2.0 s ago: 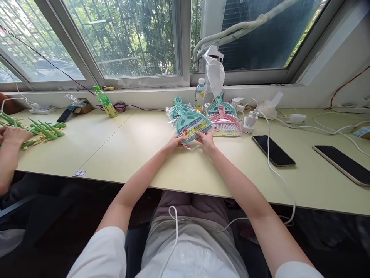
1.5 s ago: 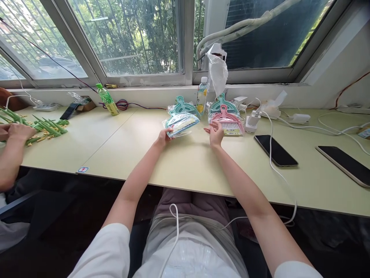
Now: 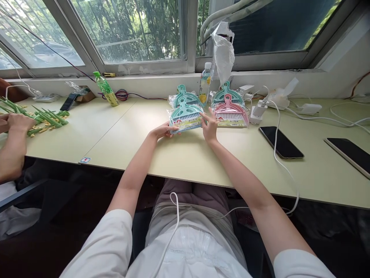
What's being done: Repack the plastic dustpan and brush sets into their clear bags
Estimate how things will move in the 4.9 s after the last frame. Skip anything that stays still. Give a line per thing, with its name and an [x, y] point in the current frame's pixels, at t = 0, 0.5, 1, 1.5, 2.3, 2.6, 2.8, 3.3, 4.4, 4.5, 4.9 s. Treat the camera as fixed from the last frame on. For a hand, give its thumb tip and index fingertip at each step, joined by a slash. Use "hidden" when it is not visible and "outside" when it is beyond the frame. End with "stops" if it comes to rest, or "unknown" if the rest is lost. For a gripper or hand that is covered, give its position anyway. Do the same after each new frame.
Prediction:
bagged teal dustpan and brush set: [186, 117] [193, 116] [195, 111] [196, 98] [200, 98] [198, 98] [198, 96] [192, 95] stops
pink dustpan: [230, 114] [230, 114] [230, 114] [230, 114] [230, 114] [230, 114] [230, 114] [230, 114] [225, 112] [224, 110] [194, 118]
pink brush with white bristles: [230, 112] [230, 112] [230, 112] [230, 112] [230, 112] [230, 112] [230, 112] [230, 112] [225, 112] [223, 109] [193, 117]
colorful paper label card: [231, 123] [231, 123] [231, 123] [231, 123] [231, 123] [231, 123] [231, 123] [231, 123] [224, 123] [225, 122] [197, 129]
clear plastic bag: [231, 116] [231, 116] [231, 116] [231, 116] [231, 116] [231, 116] [231, 116] [231, 116] [225, 115] [224, 112] [194, 121]
left hand: [180, 130]/[180, 128] [180, 119]/[184, 116] [184, 122]/[183, 122] [182, 111]/[179, 111] [182, 111]/[176, 108] [184, 112]/[175, 107] [188, 113]/[175, 106] [155, 119]/[157, 114] [169, 122]/[173, 121] [172, 122]/[175, 122] [180, 113]/[179, 109]
right hand: [202, 117]/[199, 112] [205, 121]/[206, 114] [207, 119]/[207, 112] [212, 116]/[208, 111] [191, 129]/[184, 130] [190, 131]/[183, 133] [190, 132]/[183, 133] [192, 130]/[185, 132] [245, 112]/[239, 117] [246, 107]/[238, 114] [212, 112]/[208, 120]

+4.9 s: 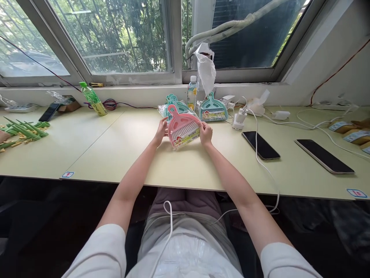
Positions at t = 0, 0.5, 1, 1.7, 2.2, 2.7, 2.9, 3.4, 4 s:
pink dustpan: [183, 127] [174, 124] [177, 124] [183, 127] [184, 124] [191, 121] [191, 121] [181, 123] [185, 128]
pink brush with white bristles: [183, 126] [174, 123] [176, 122] [182, 127] [183, 122] [191, 120] [190, 120] [181, 125] [184, 133]
colorful paper label card: [187, 137] [178, 135] [182, 131] [191, 131] [190, 129] [198, 127] [197, 127] [203, 125] [213, 133]
clear plastic bag: [184, 130] [174, 127] [177, 127] [178, 129] [166, 125] [133, 123] stops
left hand: [170, 123]/[169, 119] [167, 122]/[163, 120] [168, 124]/[163, 117] [168, 129]/[170, 129] [156, 128]/[154, 128] [133, 127]/[129, 124] [146, 120]/[144, 118] [170, 119]/[172, 116] [179, 126]/[182, 124]
right hand: [199, 121]/[197, 128] [182, 140]/[180, 138] [184, 129]/[187, 129] [192, 128]/[196, 124] [193, 127]/[198, 123] [202, 126]/[206, 122] [199, 125]/[204, 123] [205, 124]/[206, 120] [183, 128]/[186, 128]

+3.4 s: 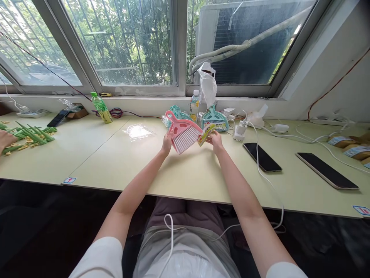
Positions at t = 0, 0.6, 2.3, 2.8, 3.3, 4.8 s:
pink dustpan: [184, 132] [188, 137] [186, 159] [192, 157] [192, 156] [195, 158]
pink brush with white bristles: [184, 134] [186, 142] [217, 150] [194, 156] [193, 156] [196, 157]
colorful paper label card: [205, 134] [216, 141] stops
left hand: [174, 128]/[175, 125] [182, 134]/[185, 132] [182, 148]/[172, 153] [186, 147]/[178, 155] [179, 146]/[182, 143] [181, 147]/[185, 144]
right hand: [207, 133]/[208, 130] [186, 136]/[189, 137] [216, 143]/[221, 143] [189, 150]/[189, 148] [187, 149]/[189, 148] [189, 151]/[192, 151]

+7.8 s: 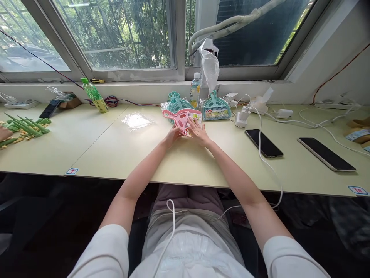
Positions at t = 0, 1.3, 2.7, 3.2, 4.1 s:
colorful paper label card: [195, 119] [191, 124] stops
clear plastic bag: [136, 121] [136, 121] hidden [146, 123] [159, 111]
right hand: [187, 126]/[186, 118] [190, 125]/[194, 120] [191, 127]/[192, 125] stops

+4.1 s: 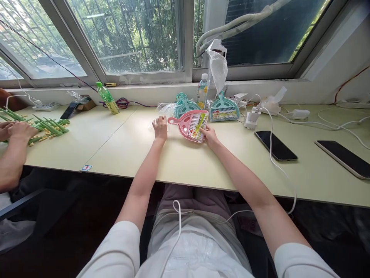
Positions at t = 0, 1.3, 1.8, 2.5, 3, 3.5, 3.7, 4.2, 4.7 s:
pink dustpan: [191, 124] [194, 121] [197, 121] [197, 116] stops
pink brush with white bristles: [191, 124] [194, 120] [197, 121] [197, 116] stops
colorful paper label card: [198, 127] [201, 124] [204, 126] [204, 121] stops
clear plastic bag: [166, 112] [168, 107] [169, 111] [176, 101] [184, 112] [186, 113] [188, 114] [192, 113] [194, 114]
left hand: [163, 127]/[166, 117] [172, 125]/[182, 114] [172, 125]/[180, 121] [162, 111]/[157, 105] [185, 125]/[189, 124] [193, 128]/[200, 132] [190, 125]/[196, 126] [199, 131]/[202, 129] [193, 127]/[195, 123]
right hand: [197, 128]/[199, 125] [199, 125]/[201, 123] [202, 126]/[203, 124] [202, 121]/[204, 120] [200, 123]/[202, 122] stops

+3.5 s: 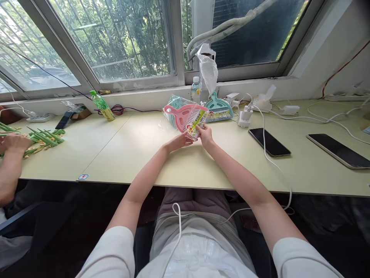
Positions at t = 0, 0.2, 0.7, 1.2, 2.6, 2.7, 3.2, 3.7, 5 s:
colorful paper label card: [196, 123] [198, 125] [199, 123] [198, 124] [198, 123] [198, 123] [190, 128] [186, 129] [192, 130]
clear plastic bag: [180, 116] [182, 117] [185, 116] [187, 117] [190, 118] [191, 118] [186, 124] [184, 126] [190, 125]
left hand: [189, 130]/[196, 134] [185, 127]/[192, 128] [194, 132]/[197, 130] [188, 129]/[190, 125] [191, 131]/[192, 128] [191, 131]/[191, 128] [182, 129]/[183, 125] unknown
right hand: [195, 124]/[197, 124] [195, 125]/[197, 125] [196, 125]/[198, 124] [195, 125]/[197, 124] [195, 125]/[198, 123] [196, 125]/[198, 124] [203, 126]/[202, 123] [200, 127]/[198, 119] [202, 124]/[202, 122]

